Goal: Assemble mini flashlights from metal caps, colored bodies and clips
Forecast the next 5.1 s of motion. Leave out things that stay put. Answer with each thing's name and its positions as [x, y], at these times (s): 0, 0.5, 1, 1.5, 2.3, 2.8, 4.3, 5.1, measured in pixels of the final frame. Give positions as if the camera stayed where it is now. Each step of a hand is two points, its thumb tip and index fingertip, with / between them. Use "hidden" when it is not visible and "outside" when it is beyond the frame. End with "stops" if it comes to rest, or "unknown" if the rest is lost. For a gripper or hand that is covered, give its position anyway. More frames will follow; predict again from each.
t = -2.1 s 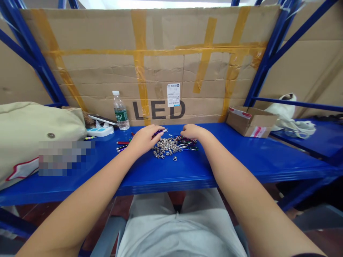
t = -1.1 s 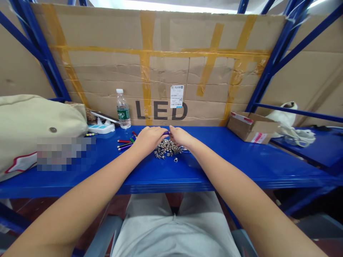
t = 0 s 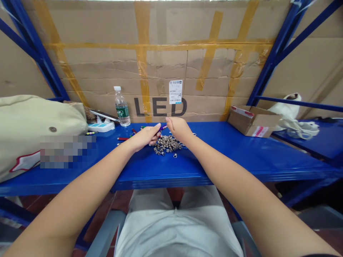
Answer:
blue-purple flashlight body: [161, 128] [159, 126] [161, 130] [160, 137] [140, 132] hidden hidden hidden
left hand: [161, 123]/[158, 137] [163, 127]/[162, 128] [165, 129]/[161, 139] [161, 139]/[165, 137] [139, 133]/[141, 130] [138, 135]/[138, 132] [147, 144]/[147, 143] [138, 131]/[138, 129]
right hand: [165, 118]/[168, 127] [167, 116]/[172, 126] [165, 124]/[170, 132] [167, 129]/[175, 135] [152, 142]/[162, 146] [149, 148]/[160, 150] [169, 120]/[171, 127] [167, 126]/[170, 132]

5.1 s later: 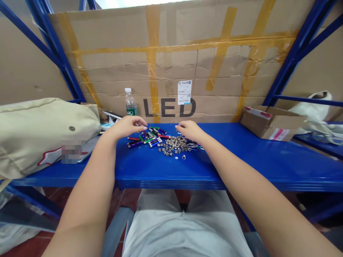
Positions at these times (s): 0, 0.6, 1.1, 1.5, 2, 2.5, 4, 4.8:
left hand: [148, 131]/[147, 129] [134, 146]/[135, 138] [129, 141]/[138, 133] [140, 142]/[138, 130] [140, 145]/[140, 134] [142, 145]/[142, 136] [140, 138]/[138, 129] [149, 132]/[146, 132]
right hand: [176, 127]/[179, 133] [169, 136]/[169, 138] [170, 136]/[170, 138] [172, 136]/[171, 138] [171, 136]/[171, 138] [167, 136]/[167, 136] [162, 125]/[167, 125] [159, 122]/[158, 119]

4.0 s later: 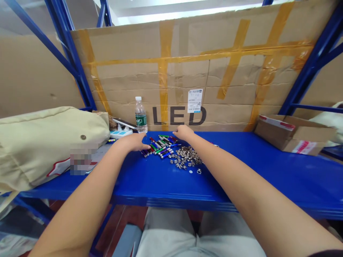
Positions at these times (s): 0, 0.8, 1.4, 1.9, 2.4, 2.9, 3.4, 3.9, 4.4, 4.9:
green flashlight body: hidden [166, 128] [170, 134] hidden hidden hidden hidden hidden hidden hidden
left hand: [151, 147]/[148, 137] [158, 141]/[156, 140] [158, 141]/[155, 140] [158, 141]/[156, 140] [157, 141]/[154, 140] [158, 141]/[155, 140] [150, 141]/[150, 130] [143, 159]/[146, 139] [149, 157]/[149, 140] [150, 156]/[149, 141]
right hand: [172, 133]/[177, 133] [168, 130]/[167, 127] [169, 136]/[170, 137] [174, 133]/[177, 135] [173, 131]/[175, 132] [162, 134]/[167, 141] [169, 126]/[168, 133] [176, 146]/[174, 143] [178, 135]/[178, 135] [179, 128]/[181, 132]

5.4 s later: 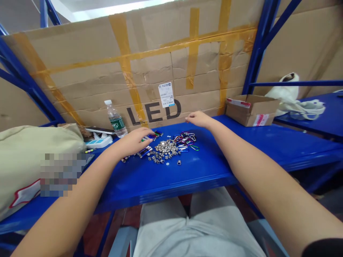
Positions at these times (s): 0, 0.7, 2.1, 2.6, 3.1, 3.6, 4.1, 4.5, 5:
dark flashlight body: hidden hidden hidden [155, 133] [164, 137] [163, 138] stops
left hand: [153, 139]/[156, 135] [163, 131]/[161, 130] [150, 142]/[145, 136] [164, 135]/[158, 126] [169, 135]/[165, 142] [165, 140]/[167, 140] stops
right hand: [185, 119]/[186, 123] [190, 124]/[191, 126] [178, 129]/[180, 132] [171, 136]/[169, 133] [170, 138]/[172, 140] [177, 146]/[175, 147] stops

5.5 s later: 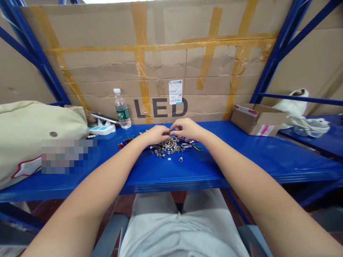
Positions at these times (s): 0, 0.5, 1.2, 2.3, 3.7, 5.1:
dark flashlight body: [167, 133] [166, 129] [163, 126] [165, 128] [167, 130] [163, 127]
left hand: [170, 137]/[171, 138] [172, 134]/[173, 134] [167, 127]/[170, 126] [169, 131]/[170, 130] [171, 132]/[172, 132] [166, 129]/[168, 128]
right hand: [173, 132]/[171, 132] [172, 129]/[169, 128] [175, 127]/[172, 127] [178, 141]/[175, 143] [175, 130]/[173, 129] [177, 141]/[172, 144]

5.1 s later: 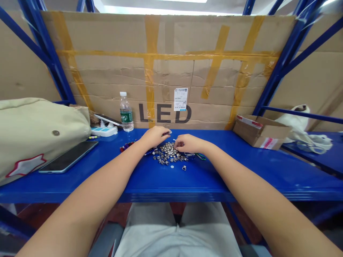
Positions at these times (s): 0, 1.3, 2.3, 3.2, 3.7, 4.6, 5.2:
dark flashlight body: [167, 133] [168, 137] [169, 138] [169, 138] [168, 137] [172, 140] [172, 139]
silver metal cap with ring: [184, 168] [184, 168] [184, 168] [184, 168] [184, 168] [177, 139] [177, 138]
left hand: [170, 135]/[171, 134] [170, 139]/[173, 138] [170, 140]/[173, 139] [172, 140]/[170, 142] [170, 140]/[171, 138] [174, 143]/[173, 144] [175, 142]/[173, 144]
right hand: [180, 148]/[175, 151] [179, 140]/[178, 142] [179, 149]/[177, 149] [176, 138]/[174, 138] [188, 171]/[184, 167] [178, 137]/[181, 142] [178, 138]/[179, 143]

